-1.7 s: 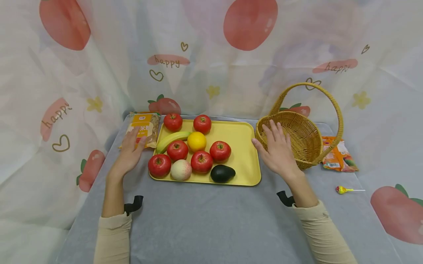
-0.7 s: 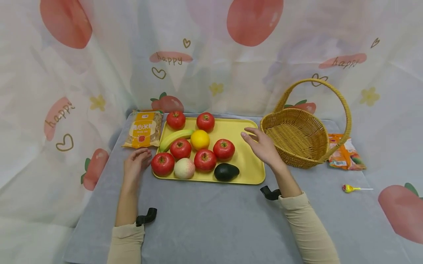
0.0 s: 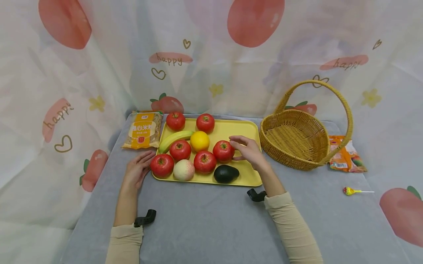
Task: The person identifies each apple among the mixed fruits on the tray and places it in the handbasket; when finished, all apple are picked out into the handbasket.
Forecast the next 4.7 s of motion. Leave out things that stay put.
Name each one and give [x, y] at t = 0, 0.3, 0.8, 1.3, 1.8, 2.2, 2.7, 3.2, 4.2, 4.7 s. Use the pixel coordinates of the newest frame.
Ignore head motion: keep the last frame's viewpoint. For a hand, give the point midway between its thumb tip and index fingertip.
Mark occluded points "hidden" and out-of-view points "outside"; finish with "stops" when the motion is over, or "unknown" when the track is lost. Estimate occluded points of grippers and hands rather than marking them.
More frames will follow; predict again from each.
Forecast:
red apple: [223, 151] [223, 151] [224, 151] [227, 147] [233, 139] [241, 133] [249, 128] [258, 124] [270, 123] [275, 124]
right hand: [237, 140] [233, 143] [235, 143] [238, 139] [245, 131] [254, 125] [262, 120] [271, 116] [281, 114] [287, 115]

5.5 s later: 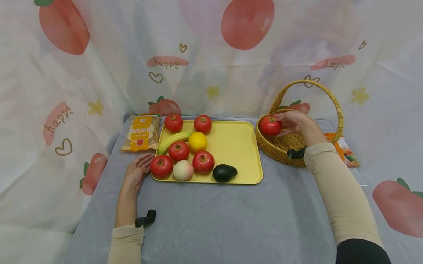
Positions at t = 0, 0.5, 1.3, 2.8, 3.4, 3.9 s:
right hand: [281, 118] [276, 122] [283, 116] [236, 110] [225, 113] [219, 117]

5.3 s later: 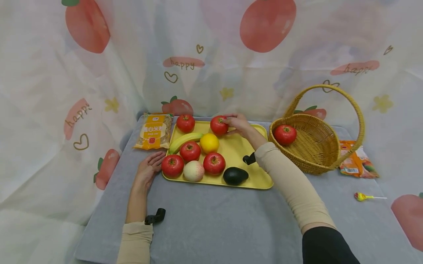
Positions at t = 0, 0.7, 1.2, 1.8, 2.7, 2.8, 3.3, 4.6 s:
red apple: [219, 125] [230, 122] [241, 117] [259, 116] [282, 116] [284, 115] [292, 118] [306, 124]
right hand: [230, 119] [240, 115] [251, 111] [269, 109] [293, 107] [295, 107] [303, 110] [322, 117]

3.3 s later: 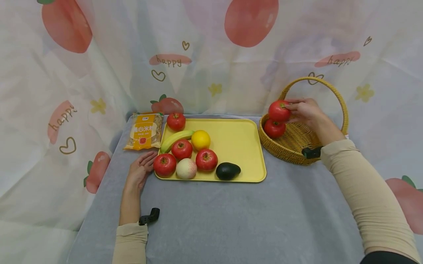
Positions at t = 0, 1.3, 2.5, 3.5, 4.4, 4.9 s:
red apple: [280, 111] [293, 117] [290, 122] stops
right hand: [291, 104] [309, 110] [308, 109] [287, 105] [244, 124] [231, 137]

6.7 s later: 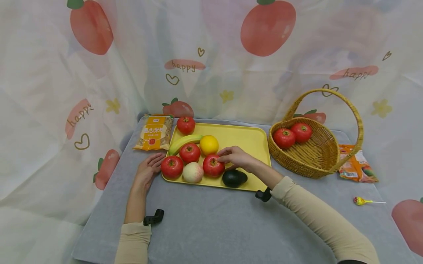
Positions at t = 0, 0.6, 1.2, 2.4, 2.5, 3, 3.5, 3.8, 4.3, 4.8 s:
red apple: [213, 166] [213, 165] [213, 164] [219, 158] [221, 157] [227, 152] [237, 148] [246, 144] [260, 140] [277, 140]
right hand: [224, 158] [223, 158] [223, 155] [229, 150] [230, 149] [237, 145] [248, 140] [257, 136] [271, 133] [288, 132]

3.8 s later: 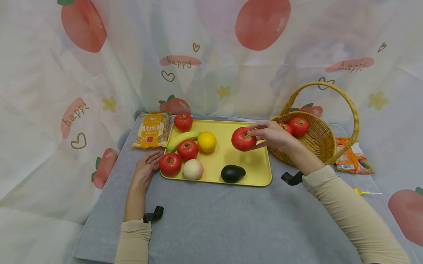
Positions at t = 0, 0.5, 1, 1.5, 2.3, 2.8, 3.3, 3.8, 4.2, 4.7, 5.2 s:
red apple: [243, 139] [257, 136] [274, 135] [284, 134] [293, 141] [292, 144] stops
right hand: [254, 131] [268, 128] [284, 126] [294, 126] [302, 133] [302, 137] [302, 139] [300, 132] [287, 127] [261, 125] [241, 126]

